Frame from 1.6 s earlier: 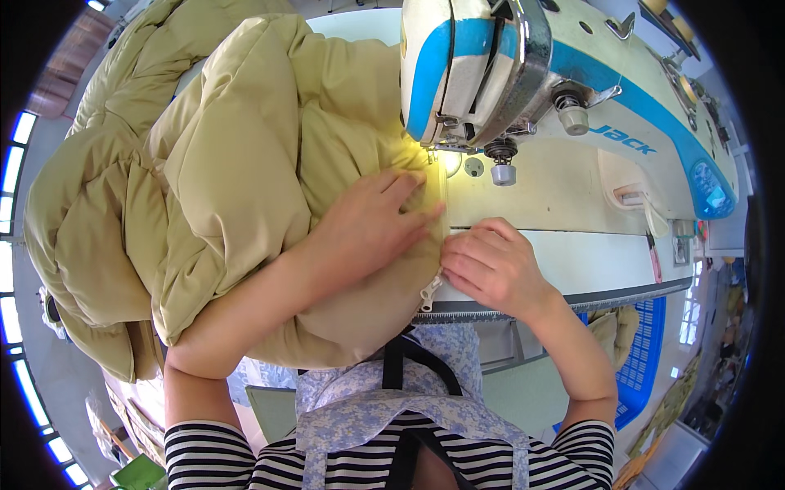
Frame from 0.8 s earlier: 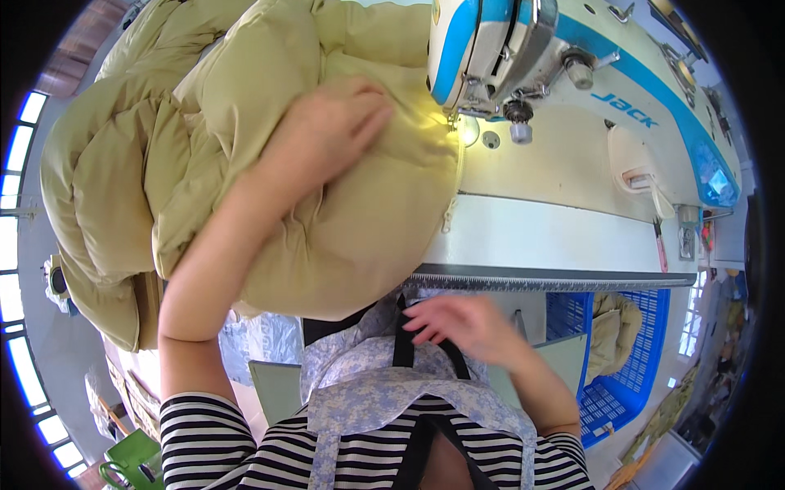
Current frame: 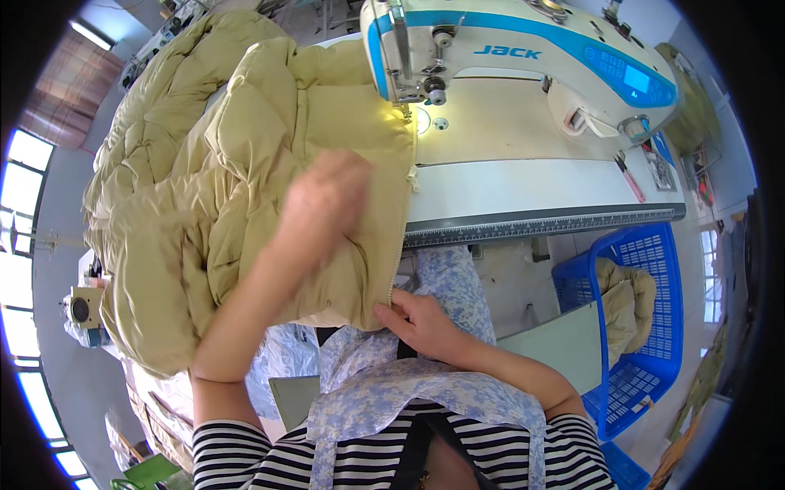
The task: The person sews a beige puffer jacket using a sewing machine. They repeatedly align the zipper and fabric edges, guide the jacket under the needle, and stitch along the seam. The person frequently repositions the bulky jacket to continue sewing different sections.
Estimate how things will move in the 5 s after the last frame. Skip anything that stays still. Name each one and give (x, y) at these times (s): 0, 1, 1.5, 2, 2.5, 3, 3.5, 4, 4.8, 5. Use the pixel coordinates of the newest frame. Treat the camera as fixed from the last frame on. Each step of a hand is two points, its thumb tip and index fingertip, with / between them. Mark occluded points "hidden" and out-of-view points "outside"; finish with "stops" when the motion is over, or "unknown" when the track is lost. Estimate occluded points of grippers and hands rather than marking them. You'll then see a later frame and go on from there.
beige puffer jacket: (264, 196) (271, 178) (268, 171) (280, 174) (283, 172) (285, 170) (282, 161) (285, 164) (272, 171) (279, 194)
left hand: (363, 190)/(359, 170) (386, 138)/(385, 133) (374, 113)/(373, 113) (412, 221)/(411, 201) (409, 164)/(415, 146) (404, 166)/(407, 145) (400, 162)/(404, 139) (386, 166)/(399, 144) (364, 137)/(371, 125) (265, 300)/(304, 293)
right hand: (372, 312)/(382, 312) (365, 162)/(372, 143) (343, 173)/(329, 169) (441, 208)/(428, 191) (429, 210)/(420, 201) (436, 211)/(429, 200) (435, 202)/(428, 194) (433, 194)/(426, 185) (434, 213)/(423, 211) (375, 295)/(376, 286)

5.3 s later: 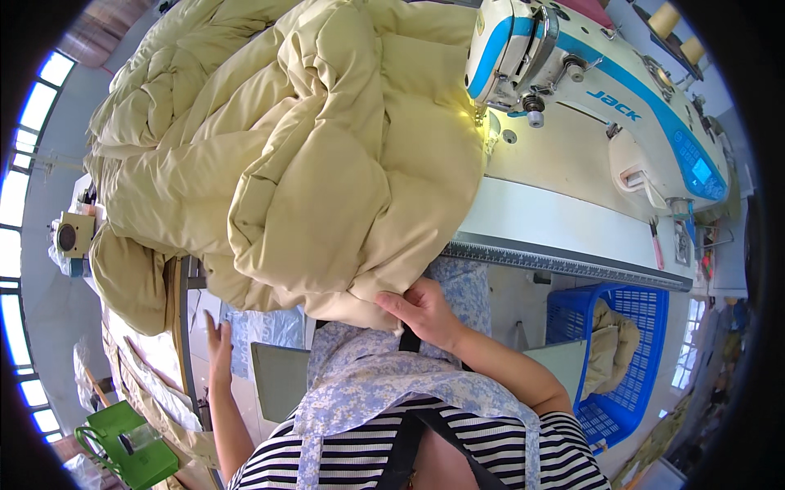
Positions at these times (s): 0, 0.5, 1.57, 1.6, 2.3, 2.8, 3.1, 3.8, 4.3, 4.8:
beige puffer jacket: (313, 171) (315, 193) (321, 148) (321, 147) (323, 140) (328, 137) (323, 140) (318, 146) (318, 147) (332, 139)
left hand: (231, 318)/(222, 310) (116, 308)/(95, 296) (447, 222)/(459, 185) (448, 228)/(460, 190) (441, 121)/(435, 130) (452, 182)/(450, 173) (455, 201)/(465, 187) (451, 208)/(464, 195) (458, 203)/(468, 190) (442, 147)/(454, 140)
right hand: (375, 301)/(371, 294) (420, 303)/(415, 271) (470, 223)/(471, 211) (470, 224)/(471, 213) (424, 161)/(437, 145) (419, 228)/(412, 211) (484, 150)/(492, 141) (485, 152)/(493, 152) (503, 123)/(512, 123) (471, 172)/(479, 148)

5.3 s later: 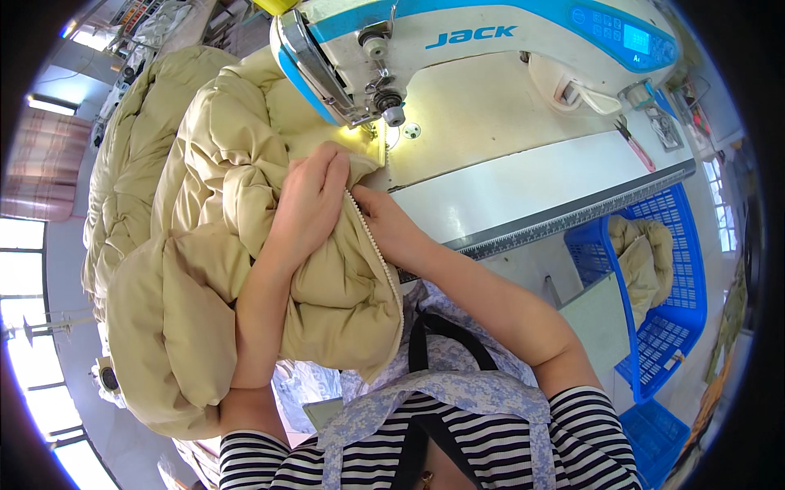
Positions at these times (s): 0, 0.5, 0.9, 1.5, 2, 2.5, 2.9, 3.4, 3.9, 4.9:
beige puffer jacket: (245, 227) (250, 229) (254, 226) (260, 220) (255, 210) (258, 224) (247, 239) (233, 285) (217, 277) (236, 236)
left hand: (342, 155)/(340, 159) (377, 200)/(371, 194) (390, 197)/(392, 184) (389, 216)/(402, 187) (383, 194)/(395, 167) (374, 218)/(370, 189) (277, 259)/(268, 233) (247, 363)/(234, 333) (370, 290)/(331, 219) (383, 305)/(395, 267)
right hand: (335, 212)/(328, 200) (404, 222)/(399, 210) (422, 237)/(415, 230) (435, 239)/(423, 230) (421, 213)/(418, 206) (416, 294)/(396, 285) (425, 297)/(398, 293) (417, 322)/(391, 328) (436, 311)/(415, 317) (315, 263)/(304, 237)

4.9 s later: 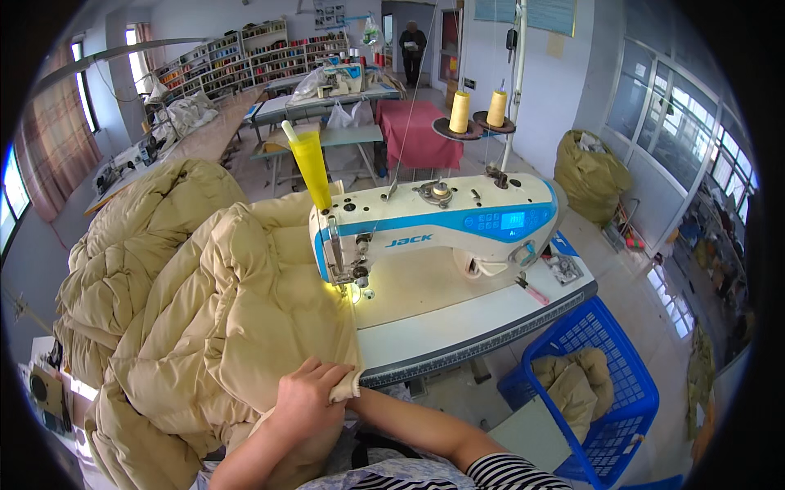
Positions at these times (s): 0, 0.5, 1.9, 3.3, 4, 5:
beige puffer jacket: (239, 331) (236, 326) (225, 333) (247, 332) (255, 337) (255, 333)
left hand: (339, 398)/(351, 371) (367, 416)/(361, 391) (351, 334)/(347, 334) (329, 309)/(328, 309) (343, 346)/(342, 342) (342, 326)/(347, 312)
right hand: (288, 371)/(281, 353) (351, 352)/(345, 332) (350, 375)/(350, 367) (300, 355)/(305, 325) (366, 359)/(361, 350) (377, 373)/(370, 364)

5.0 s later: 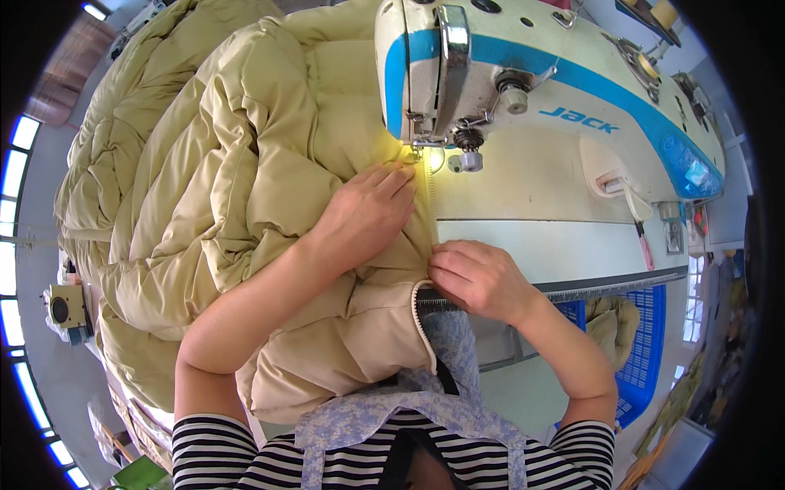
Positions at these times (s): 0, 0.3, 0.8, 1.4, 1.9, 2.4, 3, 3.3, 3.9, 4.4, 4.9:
beige puffer jacket: (270, 208) (269, 202) (271, 195) (268, 197) (260, 202) (247, 215) (249, 221) (257, 214) (208, 269) (253, 177) (239, 181)
left hand: (406, 205)/(417, 185) (402, 201)/(413, 175) (398, 185)/(411, 158) (385, 185)/(408, 160) (359, 186)/(382, 158) (237, 394)/(245, 393) (256, 353)/(267, 362) (232, 299)/(247, 298) unknown
right hand: (440, 283)/(435, 273) (442, 283)/(441, 274) (441, 261)/(438, 251) (438, 245)/(436, 236) (429, 293)/(422, 286) (422, 309)/(414, 303) (427, 309)/(421, 295) (433, 302)/(427, 291) (416, 312)/(408, 302) (419, 320)/(426, 312) (415, 275)/(432, 233)

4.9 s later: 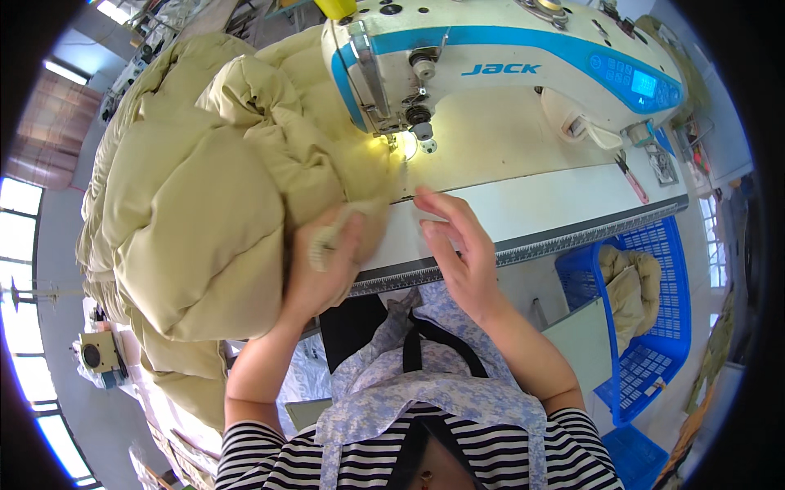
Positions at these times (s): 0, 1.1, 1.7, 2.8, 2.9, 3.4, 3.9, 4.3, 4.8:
beige puffer jacket: (245, 196) (258, 203) (260, 192) (262, 178) (262, 176) (256, 184) (262, 182) (267, 182) (267, 170)
left hand: (364, 228)/(365, 216) (391, 278)/(408, 238) (390, 222)/(392, 193) (383, 189)/(386, 161) (382, 185)/(386, 155) (365, 222)/(371, 190) (383, 202)/(388, 174) (382, 205)/(391, 173) (383, 188)/(388, 159)
right hand: (406, 246)/(414, 207) (414, 274)/(412, 249) (432, 273)/(429, 267) (424, 233)/(420, 223) (423, 227)/(419, 217) (427, 268)/(420, 258) (428, 269)/(423, 258) (428, 270)/(423, 257) (426, 254)/(420, 241)

